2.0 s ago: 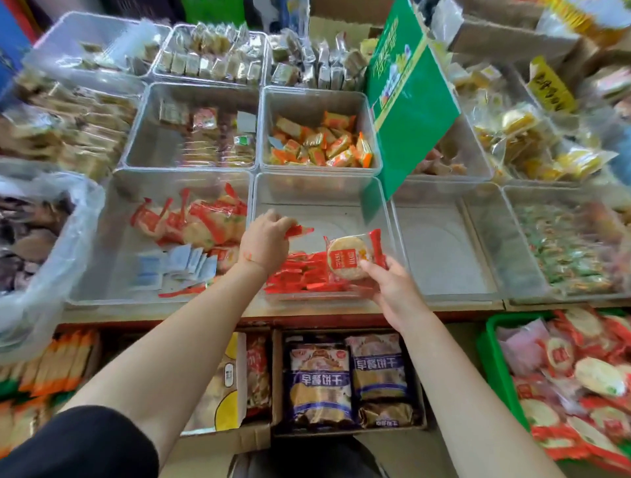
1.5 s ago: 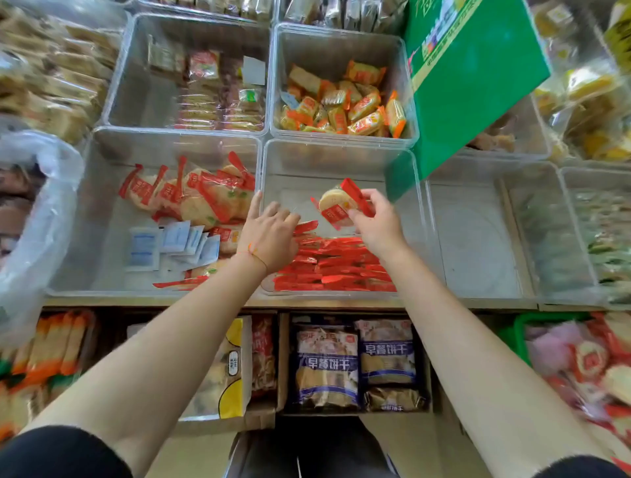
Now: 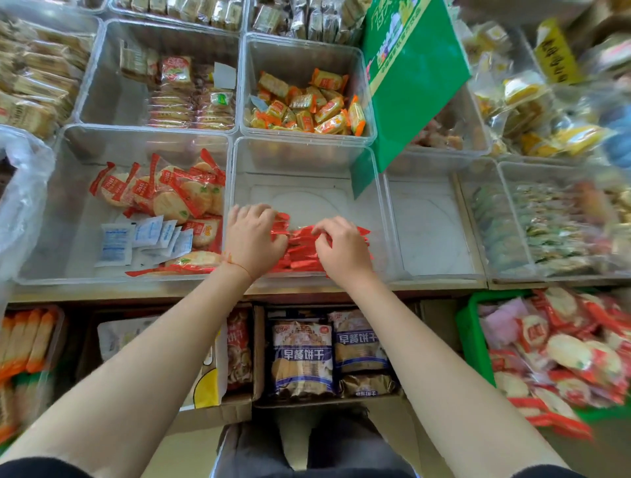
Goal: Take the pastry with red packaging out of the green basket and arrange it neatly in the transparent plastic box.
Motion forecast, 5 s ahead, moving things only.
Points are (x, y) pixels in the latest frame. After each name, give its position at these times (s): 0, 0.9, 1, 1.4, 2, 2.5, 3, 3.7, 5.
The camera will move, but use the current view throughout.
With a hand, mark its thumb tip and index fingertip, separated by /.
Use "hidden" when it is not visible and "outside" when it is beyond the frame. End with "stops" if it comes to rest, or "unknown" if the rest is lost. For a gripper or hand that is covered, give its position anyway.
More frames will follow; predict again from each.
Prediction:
round pastry in red wrapper: hidden (563, 349) (566, 347) (581, 339) (529, 346) (523, 349) (526, 356) (351, 339) (273, 188)
round pastry in red wrapper: (532, 331) (532, 331) (532, 331) (532, 338) (532, 349) (552, 339) (545, 328) (379, 354) (301, 226)
left hand: (283, 233)/(275, 220) (546, 343)/(539, 345) (548, 342)/(545, 344) (579, 347)/(569, 338) (531, 349)/(516, 342) (521, 351)/(511, 345) (521, 345)/(514, 335) (329, 329)/(323, 340) (251, 199)/(250, 208)
right hand: (323, 235)/(314, 235) (563, 369)/(562, 330) (567, 362)/(564, 329) (591, 346)/(576, 331) (560, 352)/(541, 323) (562, 345)/(573, 341) (575, 332)/(553, 332) (367, 336)/(357, 327) (315, 226)/(300, 218)

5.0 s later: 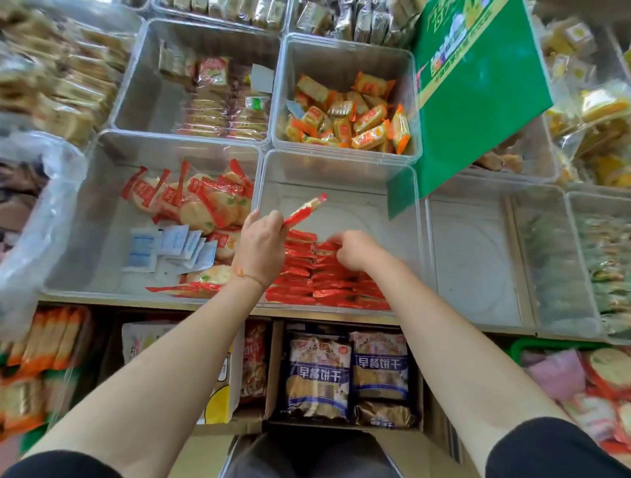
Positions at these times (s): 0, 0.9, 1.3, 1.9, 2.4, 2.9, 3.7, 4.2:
round pastry in red wrapper: (303, 212) (337, 233) (329, 238) (341, 239) stops
left hand: (278, 221)/(276, 232) (297, 237)/(287, 213) (298, 239)/(290, 219) (430, 315)/(423, 313) (611, 436)/(599, 439) outside outside/(608, 429) outside
right hand: (344, 251)/(329, 239) (354, 229)/(347, 228) (345, 244)/(331, 224) (446, 330)/(433, 327) (630, 428)/(622, 403) outside outside outside

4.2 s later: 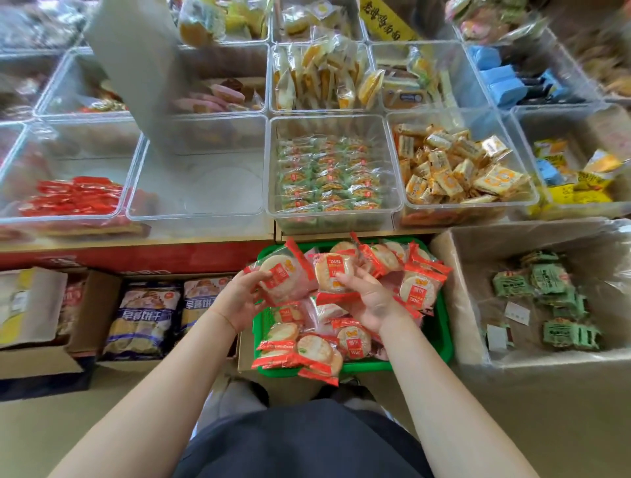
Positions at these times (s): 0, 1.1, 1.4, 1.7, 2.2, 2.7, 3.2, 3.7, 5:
round pastry in red wrapper: (281, 273) outside outside outside outside (10, 159) (21, 143) (86, 141) (128, 180)
round pastry in red wrapper: (333, 271) (55, 225) (58, 215) (71, 196) (74, 160) (96, 179) (100, 178) (104, 177) hidden
left hand: (272, 276)/(270, 269) (35, 238)/(45, 231) (23, 211)/(26, 210) (29, 186)/(30, 181) (30, 178)/(25, 182) (38, 181)/(30, 184) (34, 186)/(28, 171) (30, 191)/(38, 195) (32, 193)/(37, 200)
right hand: (336, 275)/(332, 267) (73, 244)/(91, 237) (90, 214)/(98, 211) (98, 195)/(106, 194) (103, 161)/(103, 161) (117, 183)/(123, 180) (40, 153)/(57, 153) (98, 141)/(104, 136) (68, 178)/(66, 185)

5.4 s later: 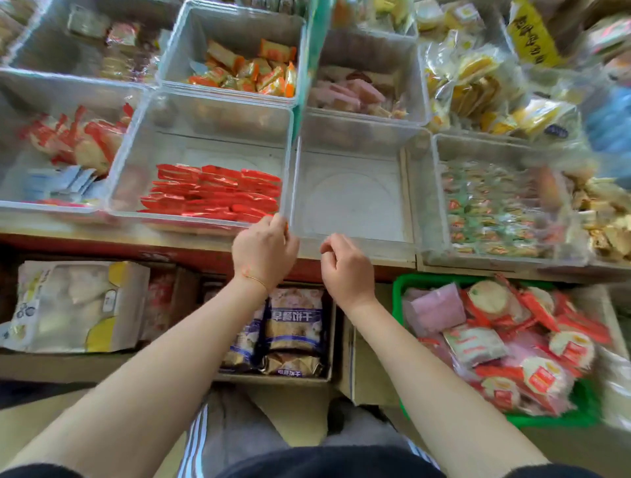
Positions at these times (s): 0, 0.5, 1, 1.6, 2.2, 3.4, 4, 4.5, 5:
round pastry in red wrapper: hidden (505, 415) (516, 381) (448, 382) (435, 383) (116, 308) (95, 231) (135, 110) (135, 104)
round pastry in red wrapper: hidden hidden (440, 380) (442, 382) (437, 378) (195, 277) (191, 221) (213, 143) (177, 149)
left hand: (287, 236)/(278, 238) (442, 384)/(427, 371) (435, 379)/(424, 370) (423, 368)/(410, 364) (412, 362)/(402, 353) (168, 257)/(175, 265) (144, 237)/(147, 238) (141, 132)/(138, 133) (143, 133)/(139, 129)
right hand: (333, 252)/(326, 254) (455, 412)/(452, 378) (486, 369)/(473, 351) (465, 380)/(453, 366) (450, 372)/(440, 360) (195, 269)/(212, 262) (186, 210)/(198, 208) (225, 156)/(231, 145) (193, 154)/(179, 152)

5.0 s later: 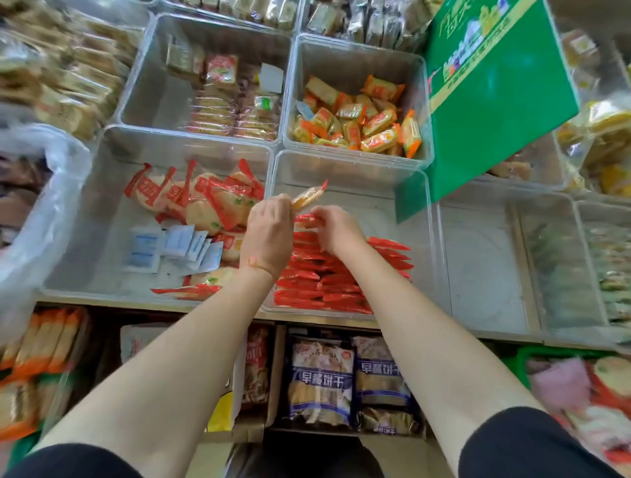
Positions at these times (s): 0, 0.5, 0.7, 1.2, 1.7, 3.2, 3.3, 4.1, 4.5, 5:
round pastry in red wrapper: (308, 197) (310, 204) (310, 204) (315, 204) (309, 216) (309, 221) stops
round pastry in red wrapper: hidden hidden hidden hidden hidden hidden hidden outside (602, 473) outside
left hand: (286, 210)/(286, 209) (288, 215)/(289, 212) (291, 227)/(288, 207) (312, 224)/(286, 187) (312, 223)/(287, 189) (319, 240)/(308, 232) (354, 266)/(344, 265) outside outside/(603, 469) outside
right hand: (324, 225)/(304, 218) (322, 213)/(315, 175) (328, 209)/(326, 208) (328, 209)/(321, 201) (328, 205)/(312, 209) (372, 262)/(358, 261) (401, 291)/(385, 290) outside outside/(621, 477) outside

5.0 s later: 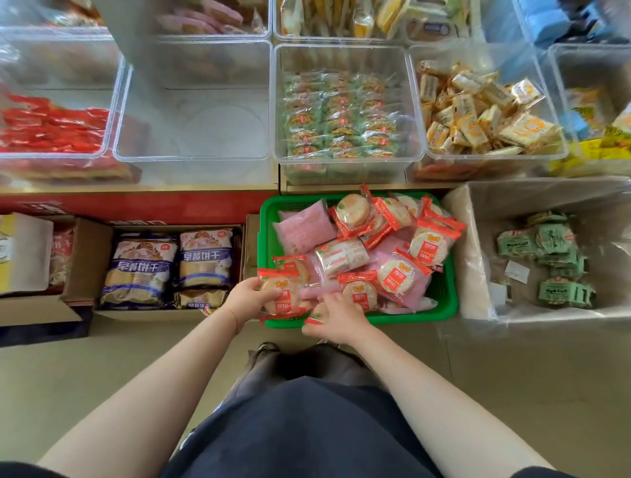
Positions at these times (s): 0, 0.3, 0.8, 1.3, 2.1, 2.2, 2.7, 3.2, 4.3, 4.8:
round pastry in red wrapper: (282, 294) (269, 281) (196, 236) outside outside outside outside outside (51, 99) (20, 83)
round pastry in red wrapper: (320, 313) (325, 283) (226, 250) outside outside outside (26, 74) (14, 84) hidden hidden
left hand: (282, 291)/(278, 288) (268, 280)/(268, 272) (194, 232)/(198, 225) outside outside outside outside outside outside outside
right hand: (306, 327)/(315, 301) (322, 286)/(327, 283) (227, 228)/(222, 243) outside (17, 107)/(29, 72) (28, 99)/(46, 77) (66, 85)/(63, 82) outside (46, 92)/(71, 100) (28, 99)/(31, 101)

